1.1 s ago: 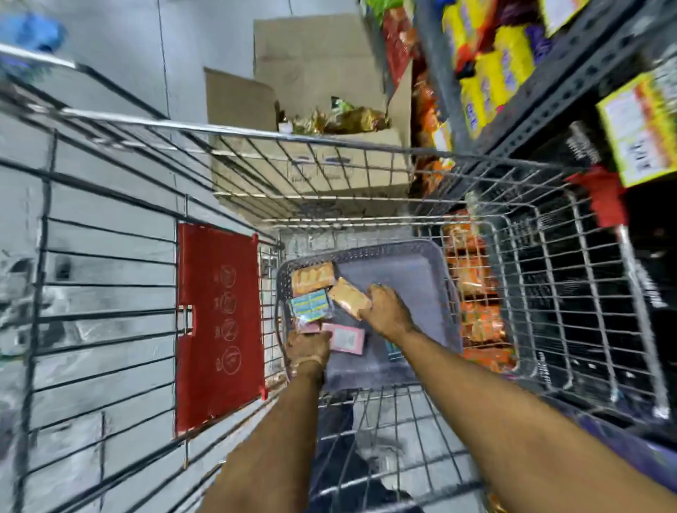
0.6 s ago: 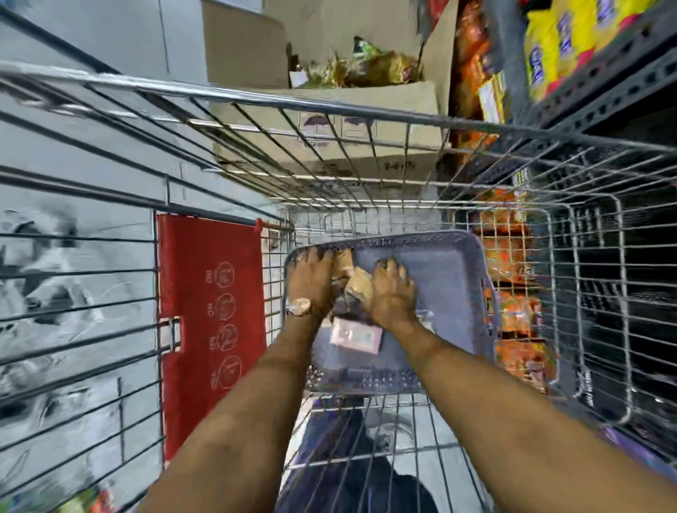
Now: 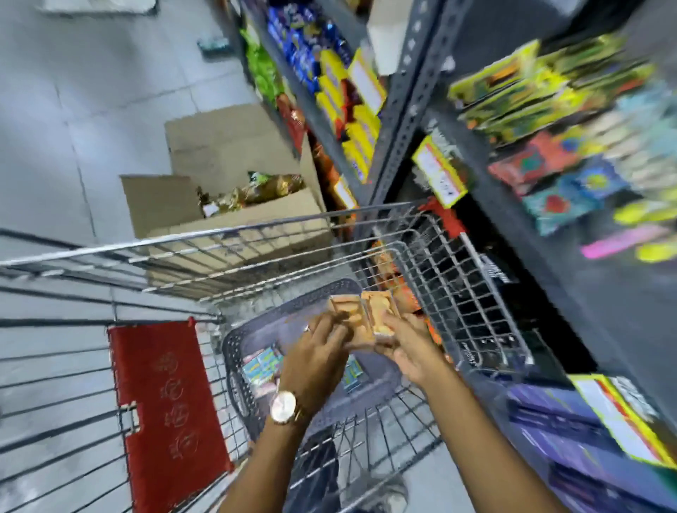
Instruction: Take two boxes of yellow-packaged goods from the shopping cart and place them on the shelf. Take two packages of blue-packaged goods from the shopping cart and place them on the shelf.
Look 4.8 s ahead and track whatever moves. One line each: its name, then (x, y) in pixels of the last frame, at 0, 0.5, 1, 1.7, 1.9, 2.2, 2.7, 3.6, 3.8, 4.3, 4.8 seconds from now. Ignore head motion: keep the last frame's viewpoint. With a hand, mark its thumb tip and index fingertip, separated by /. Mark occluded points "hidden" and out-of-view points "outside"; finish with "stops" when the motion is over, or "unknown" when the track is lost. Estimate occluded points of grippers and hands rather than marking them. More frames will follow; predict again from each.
yellow-orange small box: (349, 319) outside outside outside outside outside hidden hidden hidden hidden hidden
yellow-orange small box: (381, 315) outside outside outside outside outside hidden hidden hidden hidden outside
blue striped packet: (261, 367) (261, 367) (261, 367) (261, 367) (261, 367) (261, 367) (261, 367) (272, 358) (277, 358) (436, 373) outside
blue striped packet: (352, 372) (352, 372) hidden hidden hidden hidden hidden (340, 370) (345, 370) (545, 401) hidden
left hand: (351, 344)/(355, 337) outside outside outside outside outside (387, 364)/(381, 339) (266, 364)/(257, 350) (284, 359)/(275, 364) (433, 365)/(441, 382) unknown
right hand: (387, 315)/(388, 310) outside outside outside outside outside (422, 375)/(415, 353) (341, 382)/(342, 353) (340, 370)/(349, 359) (578, 413)/(580, 403) unknown

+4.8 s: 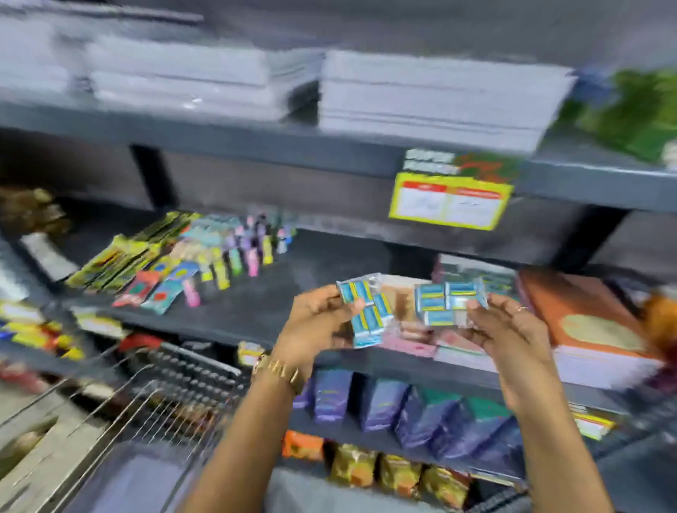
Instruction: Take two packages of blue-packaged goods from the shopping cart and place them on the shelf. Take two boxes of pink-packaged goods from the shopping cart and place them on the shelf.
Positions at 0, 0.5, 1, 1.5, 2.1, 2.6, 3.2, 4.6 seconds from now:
blue striped packet: (365, 310) (484, 300) hidden hidden hidden hidden hidden hidden
blue striped packet: (450, 303) (506, 325) hidden hidden hidden hidden hidden hidden
pink small box: outside outside outside outside outside outside (127, 365) (400, 302)
pink small box: hidden hidden hidden hidden outside outside (187, 355) (415, 304)
left hand: (373, 306)/(375, 295) (453, 300)/(452, 292) (417, 299)/(416, 280) outside outside outside (178, 383)/(158, 367) (364, 312)/(386, 274)
right hand: (479, 309)/(485, 302) (543, 331)/(539, 330) (461, 321)/(465, 318) (96, 489)/(100, 474) outside (118, 511)/outside (197, 371)/(197, 355) (431, 321)/(428, 305)

